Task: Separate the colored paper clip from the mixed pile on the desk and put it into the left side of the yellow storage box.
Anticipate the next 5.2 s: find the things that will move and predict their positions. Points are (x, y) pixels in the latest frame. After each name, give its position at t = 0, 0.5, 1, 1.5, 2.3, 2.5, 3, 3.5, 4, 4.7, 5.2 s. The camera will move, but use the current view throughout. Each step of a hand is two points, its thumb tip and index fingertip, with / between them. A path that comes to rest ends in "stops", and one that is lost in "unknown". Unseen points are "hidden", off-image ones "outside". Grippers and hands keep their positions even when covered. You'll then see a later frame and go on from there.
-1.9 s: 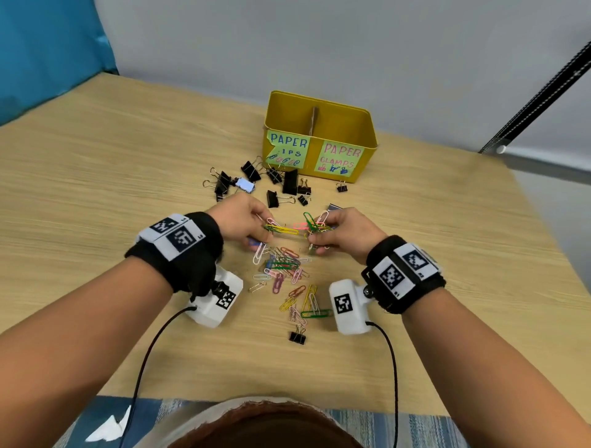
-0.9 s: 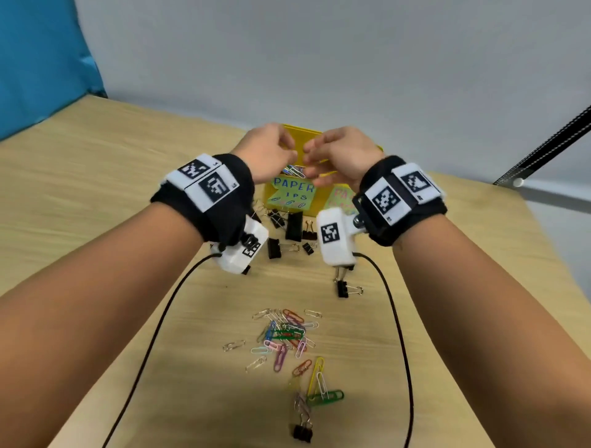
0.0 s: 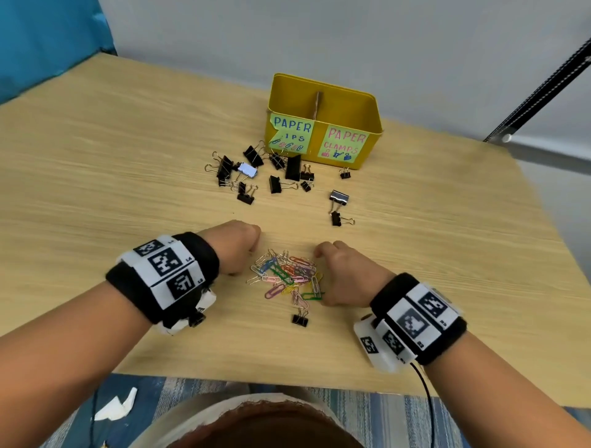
large bunch of colored paper clips: (284, 272) (289, 270) (291, 249) (294, 227) (290, 111) (290, 111) hidden hidden hidden hidden hidden
small bunch of pale paper clips: hidden hidden hidden (288, 251) (288, 251) (288, 251) (288, 251) (281, 261) (275, 255) (280, 254) (288, 150)
left hand: (235, 261)/(253, 251) (277, 302)/(282, 247) (281, 256)/(282, 245) (283, 236)/(284, 231) (292, 89)/(289, 79) (295, 87)/(291, 72) (270, 246)/(294, 229) (270, 287)/(270, 261) (270, 265)/(279, 242) (273, 250)/(276, 246) (283, 159)/(282, 155)
right hand: (320, 293)/(312, 255) (286, 305)/(289, 242) (288, 256)/(286, 236) (290, 235)/(296, 233) (297, 91)/(289, 94) (307, 86)/(298, 84) (300, 242)/(291, 230) (285, 276)/(287, 255) (273, 270)/(280, 249) (285, 254)/(284, 249) (307, 145)/(301, 142)

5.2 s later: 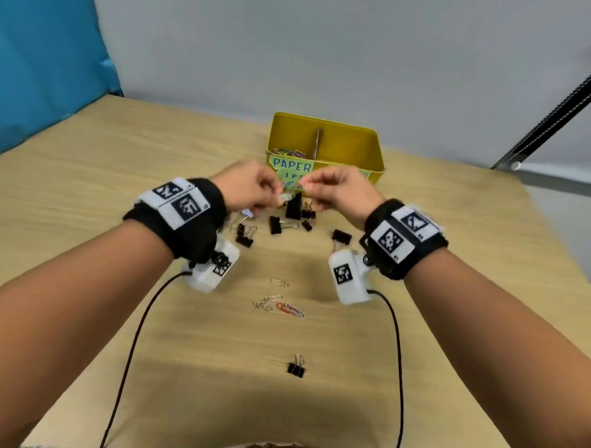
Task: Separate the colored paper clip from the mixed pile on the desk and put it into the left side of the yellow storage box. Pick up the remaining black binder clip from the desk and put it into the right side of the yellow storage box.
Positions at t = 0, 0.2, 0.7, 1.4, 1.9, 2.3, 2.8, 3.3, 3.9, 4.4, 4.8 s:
small bunch of pale paper clips: (287, 195) (292, 126) (294, 152) hidden hidden hidden hidden hidden hidden hidden hidden
few orange and silver paper clips: (280, 307) (280, 307) (280, 307) (280, 302) (282, 299) (288, 219) (295, 125) hidden hidden hidden hidden
small black binder clip: (295, 369) (295, 369) (295, 369) (295, 369) (295, 369) (295, 369) (295, 369) (295, 369) (305, 282) (308, 229) (308, 246)
left hand: (281, 204)/(281, 201) (291, 131)/(288, 132) (288, 159)/(286, 159) (273, 294)/(276, 285) (268, 286)/(274, 290) (261, 234)/(264, 230) (295, 121)/(289, 123) (308, 300)/(312, 276) (305, 283)/(314, 270) (311, 232)/(314, 218) (308, 246)/(312, 239)
right hand: (306, 190)/(300, 187) (308, 127)/(305, 126) (304, 141)/(296, 140) (290, 303)/(286, 301) (292, 304)/(283, 299) (315, 235)/(311, 237) (300, 118)/(298, 121) (319, 232)/(319, 203) (327, 258)/(333, 215) (328, 250)/(329, 224) (329, 250)/(338, 230)

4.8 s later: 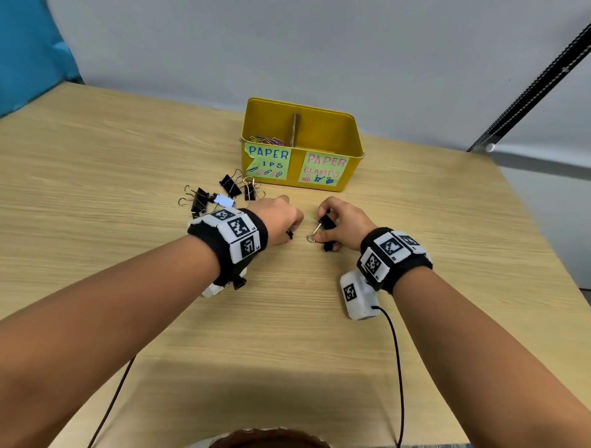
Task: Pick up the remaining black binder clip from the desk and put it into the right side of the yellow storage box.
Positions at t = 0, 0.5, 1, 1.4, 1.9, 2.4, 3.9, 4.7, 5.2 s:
small black binder clip: (289, 235) (291, 202) (320, 120) hidden hidden hidden hidden hidden hidden
shiny dark binder clip: (327, 223) (344, 151) hidden hidden hidden hidden hidden hidden hidden
small black binder clip: (329, 246) (339, 174) hidden hidden hidden hidden hidden hidden hidden
large black binder clip: (269, 197) (269, 197) (269, 197) (269, 197) (246, 213) (262, 228) hidden hidden hidden
pale blue binder clip: (223, 200) hidden hidden hidden (223, 205) (241, 222) hidden hidden hidden
black binder clip: (247, 221) (247, 221) (247, 221) (247, 221) (247, 221) (247, 221) (247, 221) (260, 236) (308, 142)
pair of black binder clips: (200, 200) (200, 200) (200, 200) (200, 200) (200, 200) (200, 200) hidden (227, 238) (273, 168)
left hand: (289, 235)/(293, 228) (292, 202)/(296, 199) (322, 127)/(327, 109) (278, 160)/(280, 146) (248, 218)/(225, 179) (237, 244)/(243, 216) (204, 207)/(183, 155) (221, 252)/(231, 242) (280, 185)/(283, 172)
right hand: (311, 238)/(319, 218) (332, 161)/(340, 146) (341, 117)/(333, 109) (312, 204)/(322, 195) (247, 209)/(257, 184) (266, 240)/(265, 221) (257, 221)/(273, 187) (262, 253)/(251, 232) (300, 169)/(302, 138)

